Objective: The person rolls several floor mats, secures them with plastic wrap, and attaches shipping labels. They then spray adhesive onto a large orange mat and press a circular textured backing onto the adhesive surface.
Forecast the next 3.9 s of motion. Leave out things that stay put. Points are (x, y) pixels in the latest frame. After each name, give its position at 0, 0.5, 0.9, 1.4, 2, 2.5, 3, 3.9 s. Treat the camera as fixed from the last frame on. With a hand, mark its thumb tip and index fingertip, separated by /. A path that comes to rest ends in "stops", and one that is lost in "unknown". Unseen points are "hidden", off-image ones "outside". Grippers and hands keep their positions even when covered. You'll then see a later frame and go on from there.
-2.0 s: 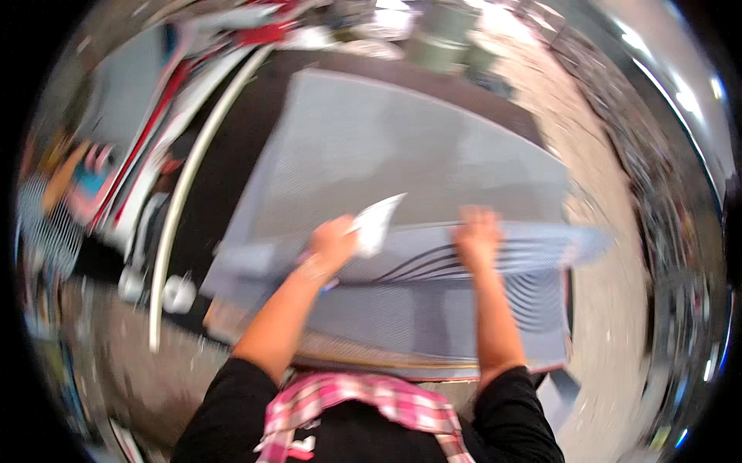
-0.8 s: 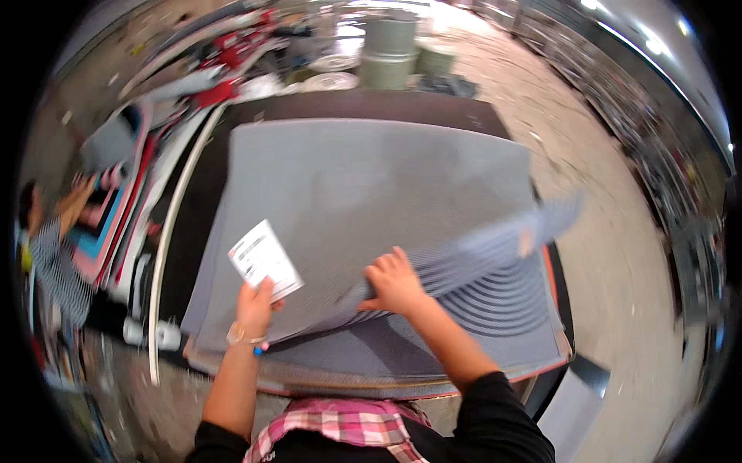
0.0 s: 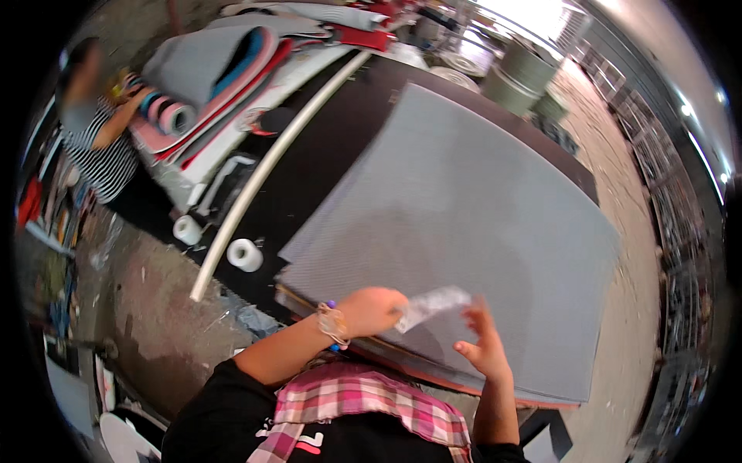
purple-gray striped mat: (452, 249) (452, 249) (452, 249) (452, 249) (452, 249) (482, 233) (473, 246) (446, 258)
white shipping label: (432, 307) (412, 336) (382, 338) (363, 340) (513, 378) (550, 352) (551, 347) (553, 337)
small black tag: hidden hidden hidden (291, 227) (520, 261) stops
left hand: (400, 312)/(401, 307) (222, 199)/(223, 198) (215, 206)/(214, 209) (294, 218)/(290, 222) (434, 346)/(443, 320) (461, 279)/(444, 279) (424, 307)/(439, 276) (354, 263)/(333, 248)
right hand: (446, 341)/(456, 309) (408, 298)/(411, 301) (376, 302)/(389, 307) (346, 291)/(353, 282) (510, 346)/(513, 339) (545, 327)/(551, 328) (530, 345)/(548, 325) (530, 325)/(537, 327)

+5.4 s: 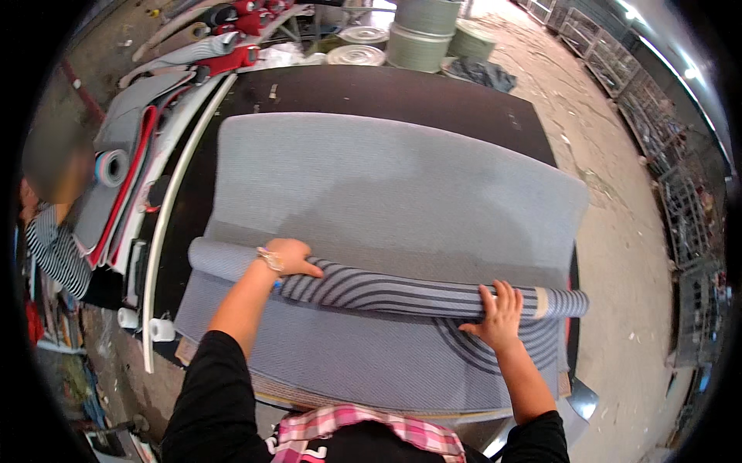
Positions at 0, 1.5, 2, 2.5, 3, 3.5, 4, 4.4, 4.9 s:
purple-gray striped mat: (394, 243) (377, 268) (419, 304) (395, 300) (414, 303) (441, 318) (392, 291) (373, 244) (371, 221)
white shipping label: hidden hidden hidden (368, 316) (401, 313) (560, 329) hidden hidden hidden
left hand: (321, 276)/(301, 260) (335, 348)/(350, 321) (364, 370)/(368, 324) (377, 350)/(377, 319) (359, 322)/(362, 311) (354, 377)/(374, 346) (379, 347)/(392, 305) (404, 292)/(417, 271) (402, 269)/(418, 230)
right hand: (466, 327)/(483, 285) (447, 368)/(443, 330) (440, 374)/(446, 332) (376, 284)/(400, 261) (433, 318)/(438, 314) (574, 335)/(572, 334) (431, 366)/(440, 334) (436, 273)/(448, 251) (433, 237)/(415, 222)

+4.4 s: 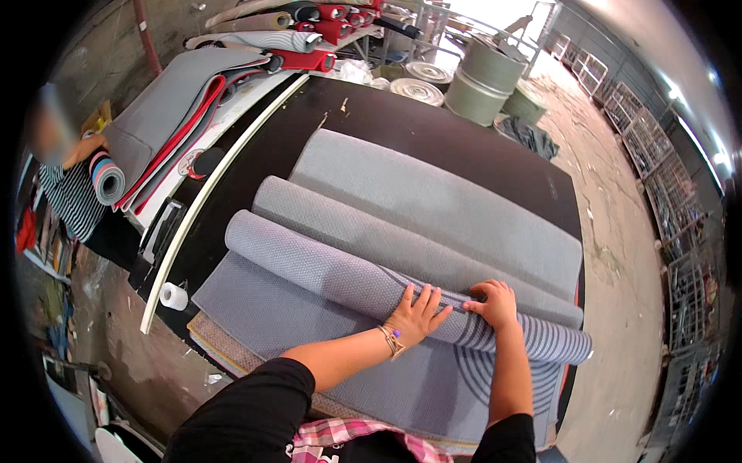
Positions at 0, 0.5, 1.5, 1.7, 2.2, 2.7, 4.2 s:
purple-gray striped mat: (412, 272) (412, 250) (370, 369) (387, 329) (396, 261) (395, 293) (335, 378)
plastic wrap roll: (174, 296) (174, 296) (174, 296) (174, 296) (174, 296) (174, 296) (343, 364)
left hand: (432, 320)/(449, 303) (438, 298)/(455, 267) (400, 379)/(403, 360) (408, 323)/(404, 311) (253, 195)/(239, 202) (228, 224)/(214, 230) (354, 346)/(370, 337)
right hand: (461, 308)/(474, 291) (462, 276)/(449, 260) (411, 427)/(420, 409) (443, 353)/(458, 338) (528, 252)/(531, 256) (589, 337)/(586, 340) (342, 367)/(397, 333)

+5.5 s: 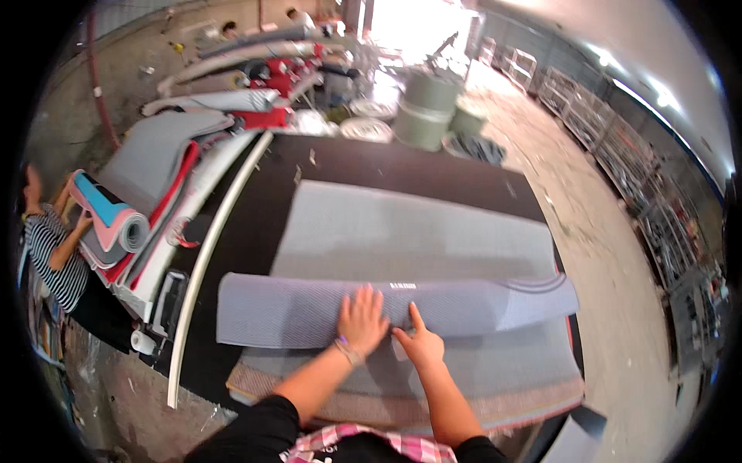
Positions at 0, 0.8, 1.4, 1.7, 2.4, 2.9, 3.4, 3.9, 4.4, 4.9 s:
purple-gray striped mat: (394, 307) (380, 264) (379, 346) (379, 295) (429, 281) (401, 343) (347, 136) (177, 66) stops
plastic wrap roll: (401, 345) (388, 307) (373, 406) (367, 349) (541, 313) (564, 325) (458, 382) (148, 169) (277, 359) (195, 345)
left hand: (385, 321)/(377, 296) (388, 250)/(381, 251) (361, 364)/(367, 325) (361, 293)/(357, 260) (378, 331)/(377, 322) (365, 368)/(372, 365) (227, 99)/(241, 96) (197, 355)/(199, 345) (285, 371)/(278, 342) (195, 336)/(188, 338)
right hand: (392, 334)/(411, 308) (397, 291)/(386, 302) (382, 391)/(380, 388) (374, 331)/(379, 332) (552, 300)/(544, 302) (556, 311)/(555, 315) (480, 335)/(489, 322) (158, 133)/(175, 97) (302, 342)/(300, 337) (471, 410)/(464, 412)

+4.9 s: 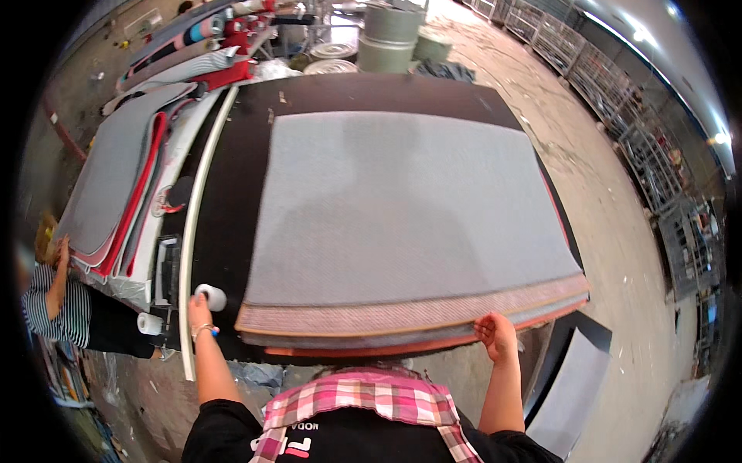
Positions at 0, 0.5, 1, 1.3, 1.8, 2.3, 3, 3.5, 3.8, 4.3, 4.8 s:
brown woven mat with gray backing: (400, 226) (438, 223) (438, 202) (419, 222) (419, 222) (388, 233) (395, 237) (406, 236) (406, 232) (407, 221) (407, 221)
white shipping label: hidden (463, 301) (459, 297) (447, 288) (414, 264) (409, 195) (392, 209) (385, 247) (369, 264) (298, 307) (338, 317)
left hand: (210, 287)/(203, 293) (396, 305)/(398, 292) (405, 257)/(394, 252) (421, 319)/(416, 307) (421, 299)/(428, 293) (390, 216)/(387, 216) (384, 227)/(381, 230) (392, 278)/(397, 275) (378, 303)/(381, 296) (268, 320)/(273, 316) (187, 282)/(183, 269)
right hand: (494, 314)/(487, 318) (521, 281)/(514, 280) (469, 319)/(463, 296) (486, 319)/(481, 302) (461, 299)/(465, 269) (471, 205)/(479, 194) (453, 232)/(455, 219) (476, 292)/(469, 283) (462, 336)/(462, 314) (333, 301)/(325, 296) (326, 285)/(343, 279)

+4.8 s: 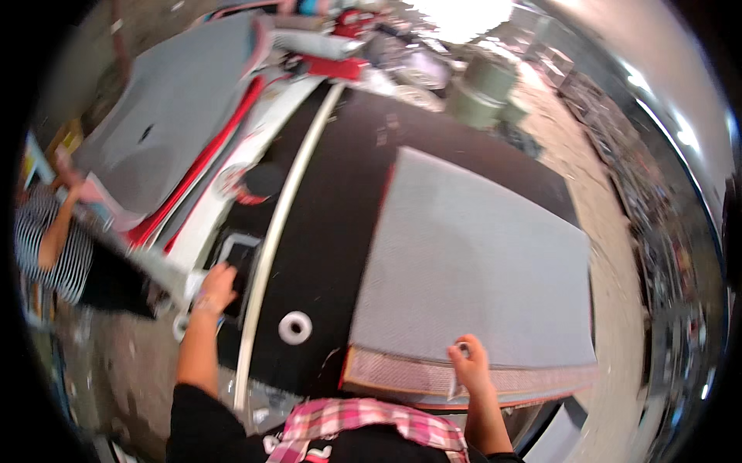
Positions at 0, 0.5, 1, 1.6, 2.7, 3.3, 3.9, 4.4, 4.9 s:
brown woven mat with gray backing: (475, 278) (475, 278) (475, 278) (475, 267) (497, 266) (467, 272) (488, 291) (506, 287) (498, 285)
white shipping label: (456, 382) (421, 395) (466, 384) (500, 372) hidden (488, 387) (530, 355) (557, 329) (548, 323)
small black tag: hidden (293, 300) (502, 250) stops
left hand: (228, 295)/(227, 278) (292, 292)/(288, 291) (407, 354)/(407, 346) (228, 318)/(218, 308) (228, 315)/(212, 306) (246, 306)/(221, 286) (436, 359)/(438, 335) (439, 292)/(431, 292) (434, 326)/(442, 293)
right hand: (440, 350)/(451, 344) (400, 357)/(404, 346) (505, 312)/(502, 320) (492, 343)/(495, 344) (515, 352)/(517, 352) (482, 355)/(488, 352) (502, 362)/(507, 351) (550, 310)/(556, 312) (539, 333)/(550, 307)

